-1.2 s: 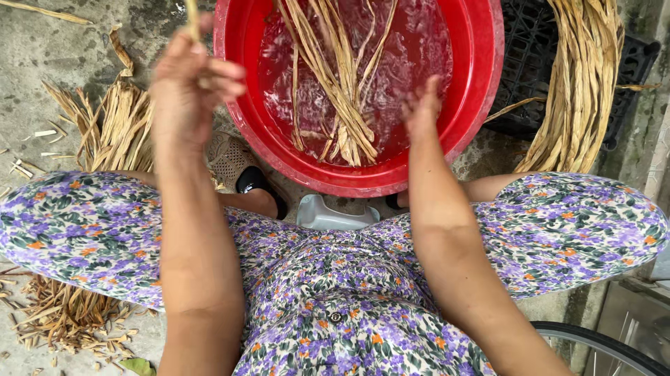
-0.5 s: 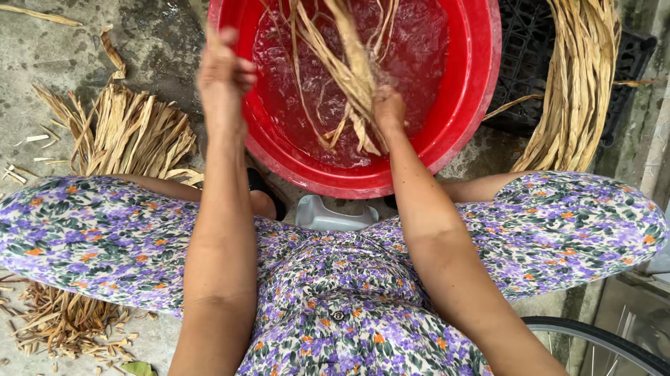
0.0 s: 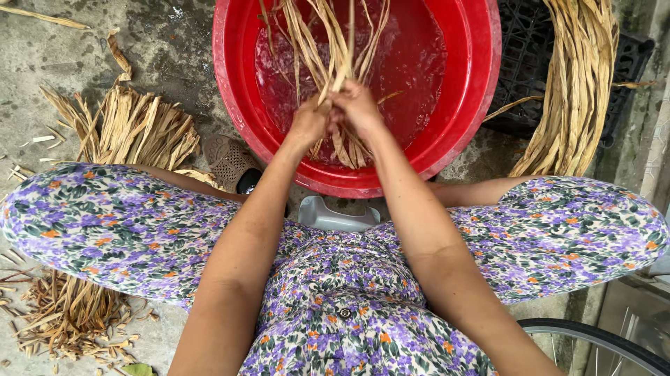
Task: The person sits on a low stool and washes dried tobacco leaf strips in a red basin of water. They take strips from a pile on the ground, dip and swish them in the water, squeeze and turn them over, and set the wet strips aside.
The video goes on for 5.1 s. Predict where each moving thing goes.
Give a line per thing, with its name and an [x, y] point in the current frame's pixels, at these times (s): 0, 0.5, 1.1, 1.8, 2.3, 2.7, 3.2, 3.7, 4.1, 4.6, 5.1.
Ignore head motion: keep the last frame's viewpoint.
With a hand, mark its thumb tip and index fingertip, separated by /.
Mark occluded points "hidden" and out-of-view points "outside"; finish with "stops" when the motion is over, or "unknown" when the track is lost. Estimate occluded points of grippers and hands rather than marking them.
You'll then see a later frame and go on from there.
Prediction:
gathered bunch of tan leaf strips: [337, 73] [378, 111] [265, 51] [310, 58] [365, 77] [310, 54] [241, 51] [228, 49] [296, 68] [333, 76] [186, 60]
loose bundle of tan leaf strips: [325, 68] [325, 68] [336, 98] [349, 96] stops
left hand: [329, 101]/[334, 105] [348, 143]/[359, 149] [282, 71]/[293, 79] [325, 100]/[332, 90] [353, 131]/[354, 145] [306, 110]/[317, 110] [256, 72]/[274, 81] [256, 64]/[268, 67] [322, 102]/[333, 97] [355, 130]/[360, 136] [201, 46]/[211, 24]
right hand: [333, 92]/[327, 93] [407, 83]/[402, 83] [350, 116]/[349, 111] [372, 65]/[369, 70] [399, 78]/[392, 77] [409, 51]/[388, 62] [457, 40]/[445, 39] [407, 102]/[410, 98] [384, 82]/[384, 71] [363, 84]/[352, 85] [421, 48]/[417, 50]

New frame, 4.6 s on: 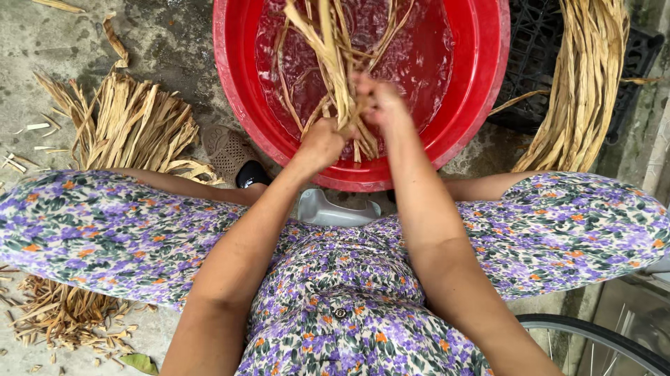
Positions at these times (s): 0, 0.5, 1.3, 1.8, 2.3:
gathered bunch of tan leaf strips: [333, 68] [179, 50] [308, 63] [335, 86] [104, 47]
left hand: [355, 125]/[360, 130] [194, 34]/[205, 12] [327, 96]/[331, 107] [341, 121]/[349, 128] [99, 11]/[122, 33]
right hand: [364, 77]/[352, 78] [424, 41]/[420, 42] [328, 66]/[323, 69] [412, 46]/[397, 48] [357, 89]/[360, 89]

